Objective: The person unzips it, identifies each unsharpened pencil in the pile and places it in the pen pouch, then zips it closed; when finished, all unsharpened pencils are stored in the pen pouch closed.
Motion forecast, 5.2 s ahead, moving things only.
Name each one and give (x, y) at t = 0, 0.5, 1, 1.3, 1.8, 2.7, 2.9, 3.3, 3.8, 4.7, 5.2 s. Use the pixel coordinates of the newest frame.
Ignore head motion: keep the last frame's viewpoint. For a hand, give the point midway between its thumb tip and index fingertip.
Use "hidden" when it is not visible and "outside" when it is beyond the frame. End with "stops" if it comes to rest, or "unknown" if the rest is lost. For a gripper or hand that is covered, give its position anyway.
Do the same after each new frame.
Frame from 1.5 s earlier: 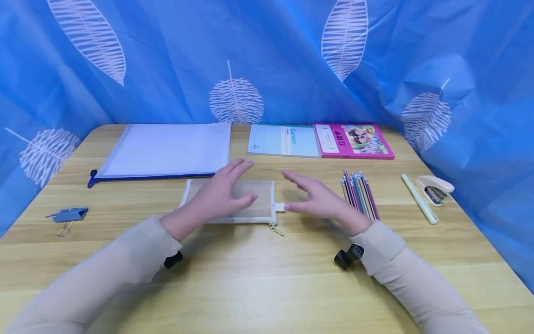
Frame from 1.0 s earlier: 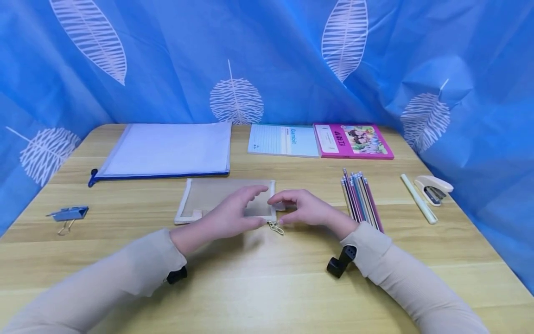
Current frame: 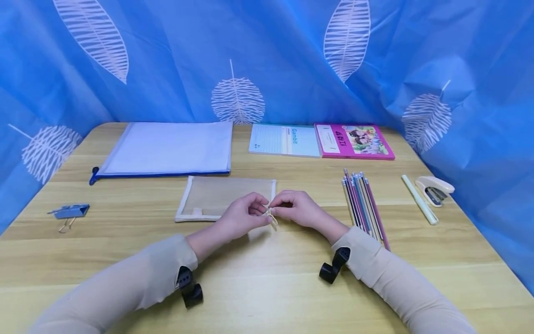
beige mesh pen pouch: (226, 199) (224, 198) (224, 198) (222, 201) (224, 201) (226, 204) (224, 205) (225, 205) (227, 202) (230, 210) (230, 210)
left hand: (270, 214) (273, 217) (264, 216) (264, 218) (243, 225) (179, 235) (166, 238) (184, 216) (231, 219) (226, 218) (226, 217)
right hand: (269, 211) (269, 210) (269, 211) (269, 212) (271, 211) (274, 210) (274, 210) (274, 210) (273, 209) (333, 186) (377, 203)

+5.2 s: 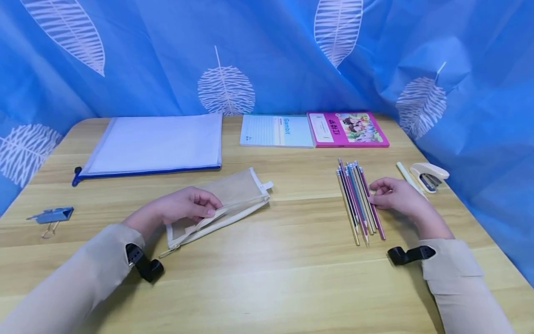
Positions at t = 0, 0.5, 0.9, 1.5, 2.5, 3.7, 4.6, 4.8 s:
red striped unsharpened pencil: (370, 199) (379, 202) (334, 206) (256, 213) hidden hidden hidden hidden
black striped unsharpened pencil: hidden (368, 194) (368, 194) (368, 194) (368, 194) (368, 194) (376, 194) (365, 184)
left hand: (216, 214) (218, 211) (219, 204) (232, 202) (246, 203) (228, 199) stops

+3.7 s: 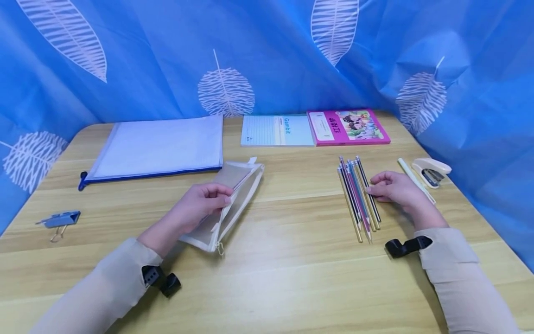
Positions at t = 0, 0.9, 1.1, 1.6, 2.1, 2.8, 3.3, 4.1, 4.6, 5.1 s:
black striped unsharpened pencil: (369, 191) (377, 191) (365, 181) (298, 207) (261, 214) hidden hidden hidden hidden hidden
left hand: (230, 199) (229, 201) (230, 202) (233, 202) (240, 204) (240, 199) (234, 198) stops
right hand: (370, 186) (376, 184) (366, 179) (296, 200) (259, 207) (250, 203) (317, 184) (374, 184) (372, 189) (368, 178)

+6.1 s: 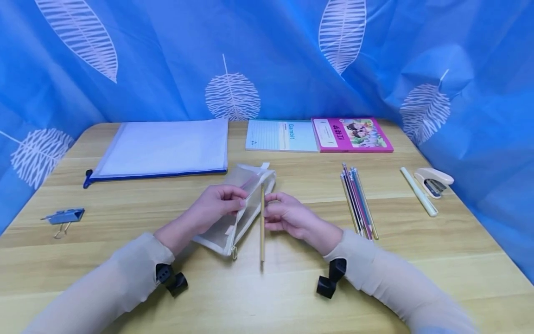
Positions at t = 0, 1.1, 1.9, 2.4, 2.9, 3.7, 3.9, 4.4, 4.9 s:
yellow unsharpened pencil: (368, 204) (368, 204) (367, 204) (367, 204) (373, 208) (357, 190) (332, 190) (266, 199) hidden
right hand: (263, 209) (250, 197) (352, 184) (367, 193) (369, 194) (361, 178) (336, 178) (274, 189) (250, 204)

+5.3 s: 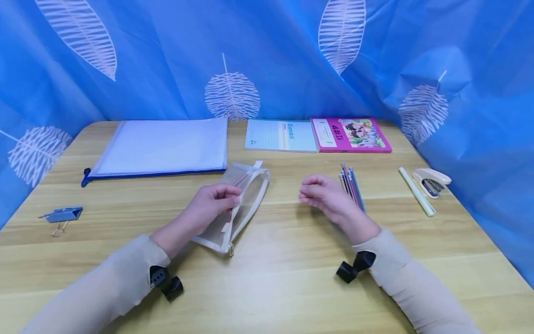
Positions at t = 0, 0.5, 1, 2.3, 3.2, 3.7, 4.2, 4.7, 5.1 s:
beige mesh pen pouch: (231, 207) (231, 207) (230, 207) (231, 207) (235, 204) (234, 203) (236, 198) (235, 197) (235, 194)
yellow unsharpened pencil: (351, 212) (351, 212) (353, 212) (326, 192) (251, 205) hidden hidden hidden hidden
teal sharpened pencil: (364, 202) (369, 202) (374, 202) (400, 201) stops
left hand: (239, 198) (238, 198) (238, 199) (239, 199) (243, 195) (241, 191) (240, 184) (241, 189) (230, 221)
right hand: (302, 188) (345, 189) (348, 198) (328, 181) (256, 195) (252, 214) (238, 240) (241, 235) (238, 229)

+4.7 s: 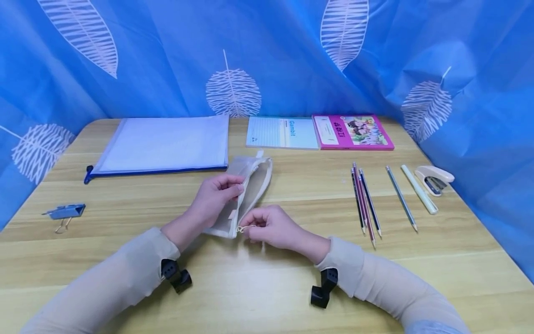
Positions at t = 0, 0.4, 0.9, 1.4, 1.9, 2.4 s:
left hand: (242, 186) (231, 219) (232, 223) (221, 224) (199, 232) (189, 210)
right hand: (242, 233) (239, 226) (239, 223) (263, 204) (294, 191) (291, 200)

